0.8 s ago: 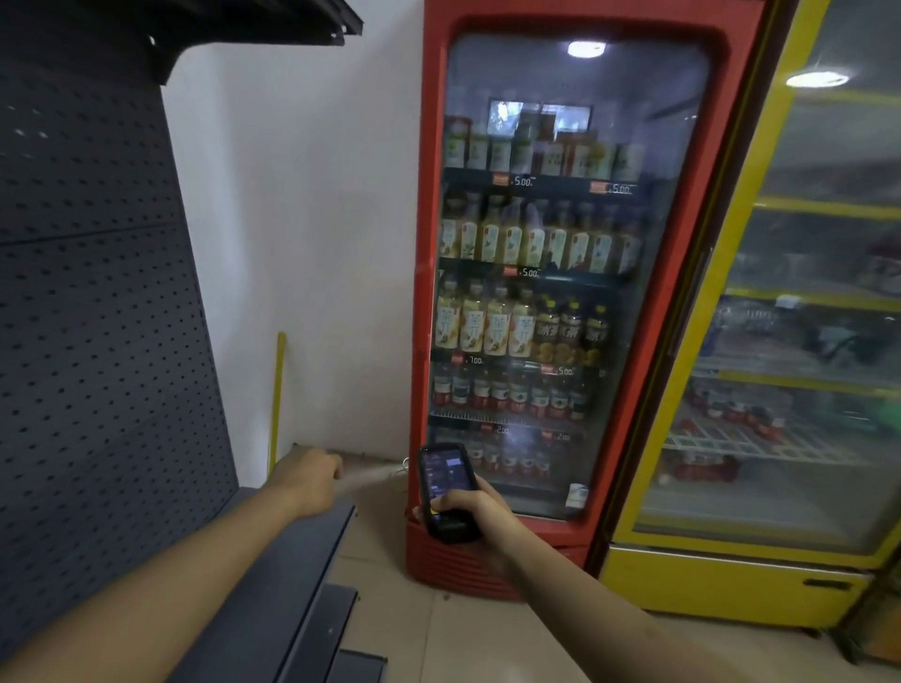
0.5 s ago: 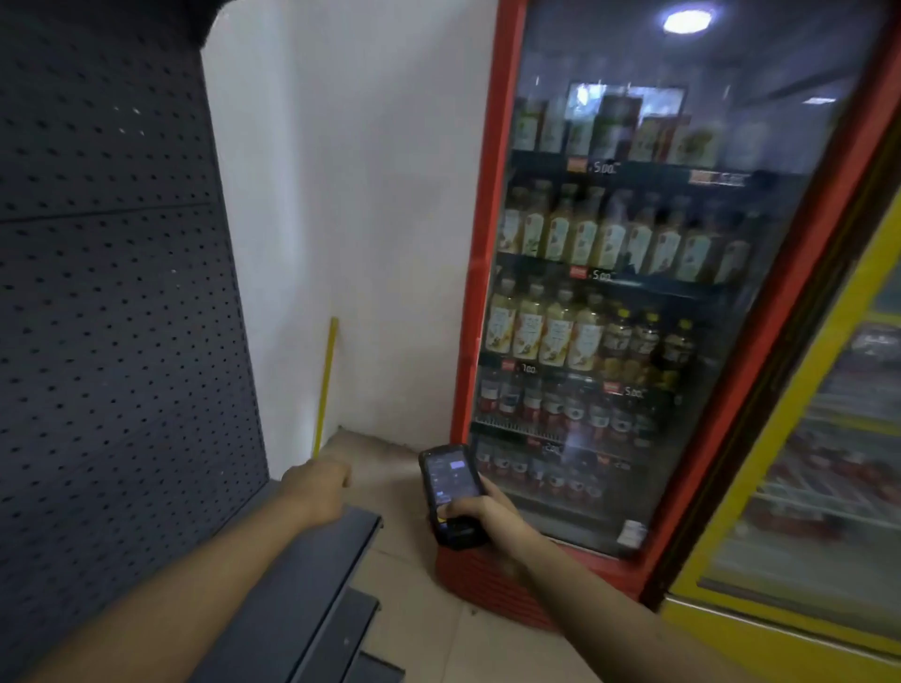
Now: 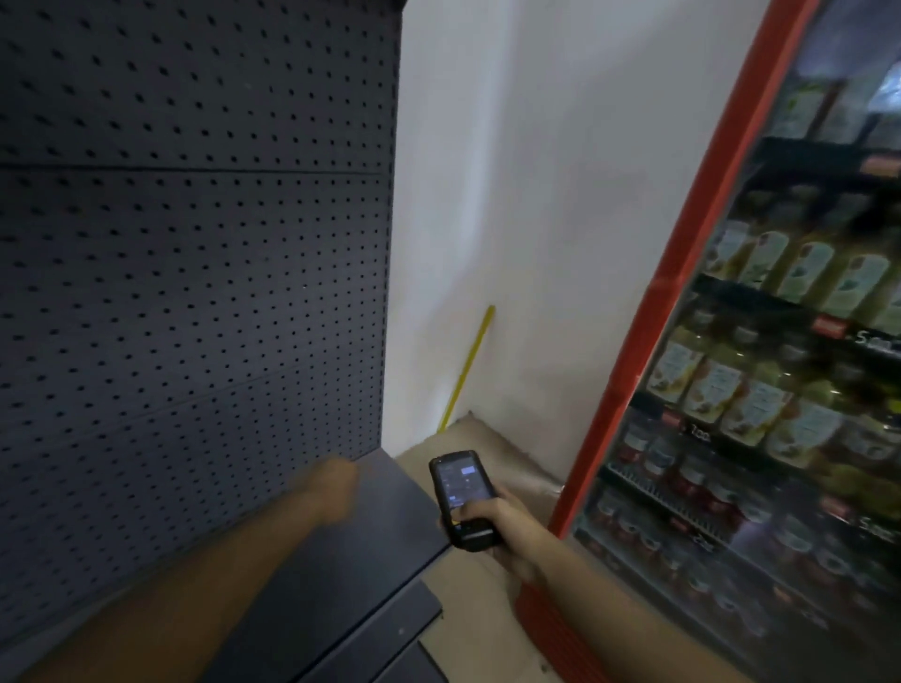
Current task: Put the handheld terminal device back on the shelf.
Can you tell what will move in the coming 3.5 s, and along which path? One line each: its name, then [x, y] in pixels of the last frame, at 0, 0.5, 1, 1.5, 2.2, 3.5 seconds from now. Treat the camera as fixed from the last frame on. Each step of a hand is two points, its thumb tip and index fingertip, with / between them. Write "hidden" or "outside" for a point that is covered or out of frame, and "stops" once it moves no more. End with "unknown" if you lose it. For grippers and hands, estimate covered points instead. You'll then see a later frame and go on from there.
black handheld terminal: [466, 500] [415, 477] [411, 481] [408, 478] [413, 490] [412, 496]
left hand: [349, 486]/[350, 499] [319, 489]/[323, 485] [330, 502]/[322, 484] [354, 523]/[337, 510] [352, 544]/[336, 531] [345, 541]/[333, 525]
right hand: [455, 526]/[446, 499] [405, 494]/[399, 480] [405, 493]/[395, 477] [404, 489]/[396, 481] [416, 506]/[410, 490] [461, 515]/[454, 491]

